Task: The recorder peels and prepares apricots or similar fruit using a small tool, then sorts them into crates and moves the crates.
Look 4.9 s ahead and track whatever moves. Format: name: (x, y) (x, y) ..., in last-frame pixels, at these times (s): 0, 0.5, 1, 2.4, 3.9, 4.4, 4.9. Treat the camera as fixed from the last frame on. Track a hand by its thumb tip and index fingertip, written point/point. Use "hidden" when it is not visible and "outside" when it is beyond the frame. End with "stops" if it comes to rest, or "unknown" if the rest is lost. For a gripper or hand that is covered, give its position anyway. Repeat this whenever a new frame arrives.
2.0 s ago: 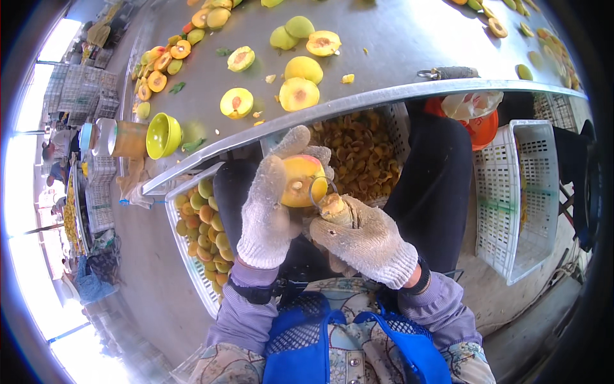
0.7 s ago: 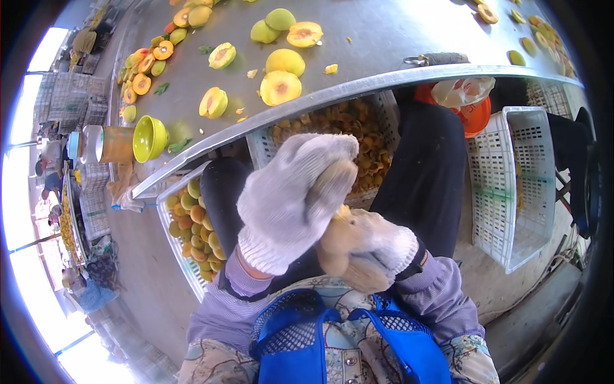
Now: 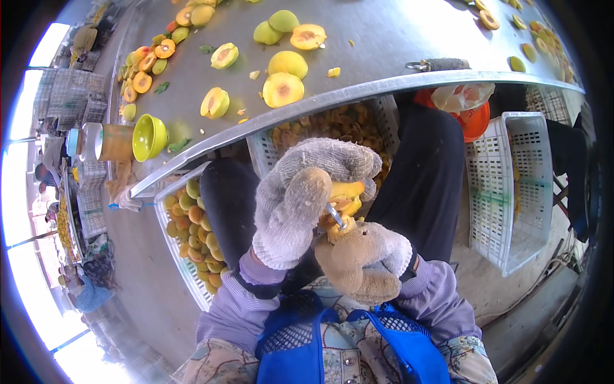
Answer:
loop-bladed pitting tool: (338, 223) (340, 244) (325, 197) (296, 192) (324, 201) (377, 169) (325, 203)
yellow-green peach half: (215, 103) (215, 103) (215, 103) (297, 147) (310, 183) (317, 193) (305, 186)
left hand: (323, 181)/(351, 161) (303, 148)/(353, 156) (195, 218)/(195, 208) (308, 158)/(294, 131) (274, 168)/(307, 140) (332, 205)/(322, 150) (274, 173)/(295, 140)
right hand: (348, 241)/(323, 254) (354, 248)/(328, 255) (327, 226)/(327, 238) (290, 200)/(287, 205) (304, 229)/(316, 221) (337, 193)/(338, 186) (305, 230)/(317, 228)

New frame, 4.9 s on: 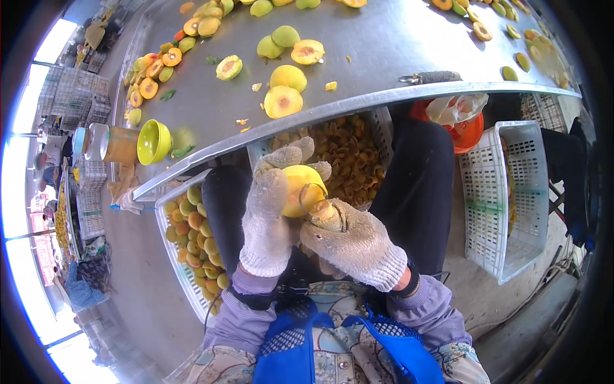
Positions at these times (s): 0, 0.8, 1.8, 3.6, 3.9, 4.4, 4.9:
loop-bladed pitting tool: (320, 208) (330, 219) (331, 218) (340, 207) (344, 200) (346, 204) (319, 213)
yellow-green peach half: (301, 190) (334, 195) (346, 196) hidden hidden hidden hidden
yellow peach half: (283, 102) (283, 102) (283, 102) (283, 102) (283, 102) (292, 99) (293, 186)
left hand: (274, 177)/(293, 148) (323, 185)/(328, 161) (346, 178)/(348, 170) (189, 223)/(192, 211) (268, 127)/(250, 109) (290, 102)/(286, 89) (262, 162)/(296, 141)
right hand: (300, 233)/(313, 232) (317, 248)/(311, 256) (337, 231)/(332, 250) (342, 232)/(334, 244) (343, 225)/(344, 245) (331, 241)/(336, 242) (298, 239)/(307, 233)

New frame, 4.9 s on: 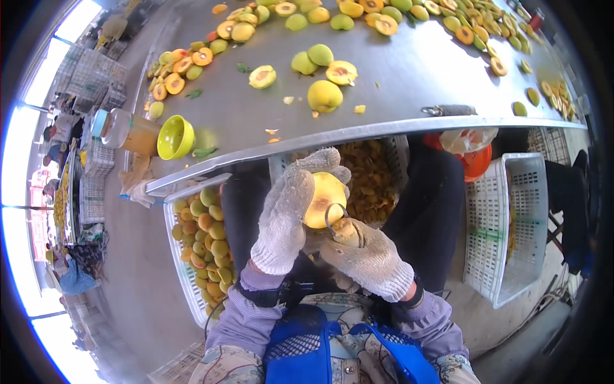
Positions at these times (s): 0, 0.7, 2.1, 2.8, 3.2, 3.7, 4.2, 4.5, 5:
loop-bladed pitting tool: (342, 227) (380, 206) (345, 232) (345, 234) (344, 235) (346, 234) (364, 221) (363, 225) (382, 223)
yellow peach half: (323, 200) (335, 213) (337, 214) (341, 216) (329, 211) (344, 218) (357, 201) (367, 204) (375, 206)
left hand: (302, 175)/(328, 158) (345, 217)/(332, 169) (305, 188)/(342, 172) (332, 175)/(355, 188) (300, 161)/(350, 178) (319, 181)/(353, 186) (360, 187)/(372, 175) (372, 176)/(368, 174) (401, 180)/(385, 170)
right hand: (321, 249)/(327, 245) (353, 225)/(348, 223) (326, 253)/(334, 242) (323, 259)/(329, 248) (325, 255)/(339, 242) (325, 257)/(335, 245) (341, 246)/(342, 255) (346, 253)/(346, 268) (366, 240)/(356, 248)

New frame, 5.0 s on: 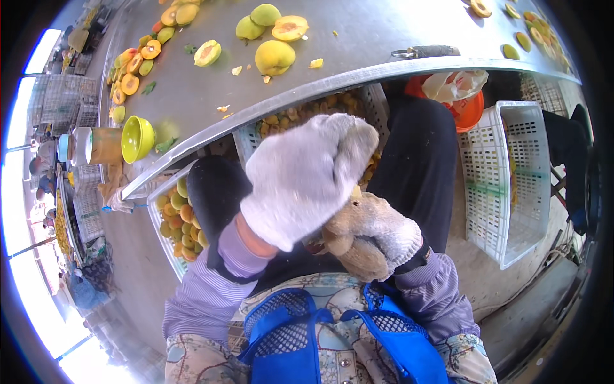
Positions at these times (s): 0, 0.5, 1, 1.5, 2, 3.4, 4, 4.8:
loop-bladed pitting tool: (355, 193) (351, 201) (346, 210) (365, 186) (306, 196) (284, 212) (290, 205) (333, 189)
yellow peach half: (338, 176) (347, 178) (357, 181) (196, 195) hidden hidden hidden hidden
round yellow peach half: (274, 58) (274, 58) (274, 58) (274, 58) (274, 58) (274, 58) (274, 58) (304, 142)
left hand: (370, 139)/(351, 129) (377, 154)/(378, 125) (352, 148)/(370, 132) (152, 184)/(197, 156) (234, 281)/(224, 267) (247, 250)/(243, 246) (254, 92)/(250, 74) (303, 138)/(309, 101)
right hand: (336, 217)/(328, 226) (347, 222)/(330, 224) (359, 240)/(331, 245) (363, 215)/(368, 234) (311, 222)/(324, 230) (285, 236)/(297, 239) (278, 229)/(292, 236) (313, 215)/(317, 209)

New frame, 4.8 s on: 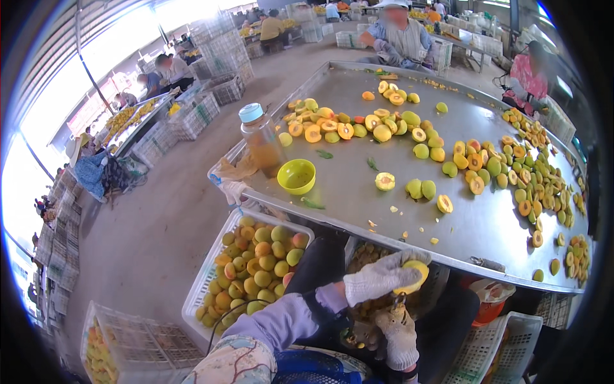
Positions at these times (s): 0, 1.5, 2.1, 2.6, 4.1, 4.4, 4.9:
loop-bladed pitting tool: (399, 309) hidden (407, 313) (396, 316) (394, 324) (391, 319) (409, 286)
round yellow peach half: (413, 276) (412, 297) (403, 301) (394, 300) (397, 304) (388, 297) (371, 210)
left hand: (419, 273)/(426, 258) (417, 306)/(429, 284) (415, 289)/(420, 281) (403, 294)/(408, 283) (404, 305)/(414, 282) (389, 276)/(405, 271) (376, 219)/(373, 200)
right hand: (379, 317)/(379, 316) (396, 328)/(387, 332) (396, 322)/(390, 332) (382, 324)/(375, 331) (373, 329)/(368, 328) (371, 322)/(368, 328) (391, 296)/(400, 286)

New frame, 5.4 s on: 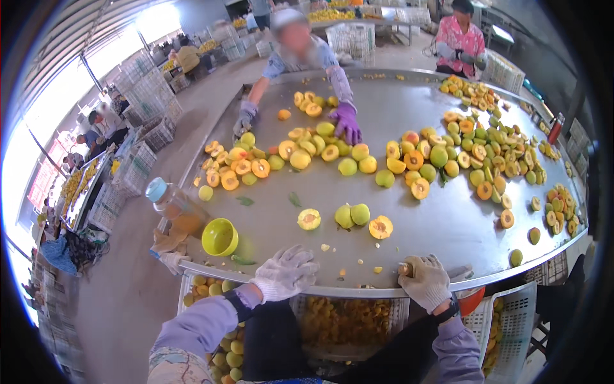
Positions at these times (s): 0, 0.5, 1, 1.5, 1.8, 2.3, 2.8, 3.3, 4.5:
loop-bladed pitting tool: (406, 270) (395, 276) (394, 281) (404, 283) (406, 286) (403, 272) outside hidden hidden
left hand: (308, 279)/(315, 265) (307, 287)/(310, 270) (308, 288)/(315, 269) (315, 284)/(318, 267) (317, 283)/(317, 269) (303, 315)/(301, 290) unknown
right hand: (407, 271)/(411, 263) (398, 281)/(404, 263) (404, 280)/(402, 265) (416, 275)/(411, 264) (419, 276)/(414, 266) (407, 272)/(411, 257) outside outside outside

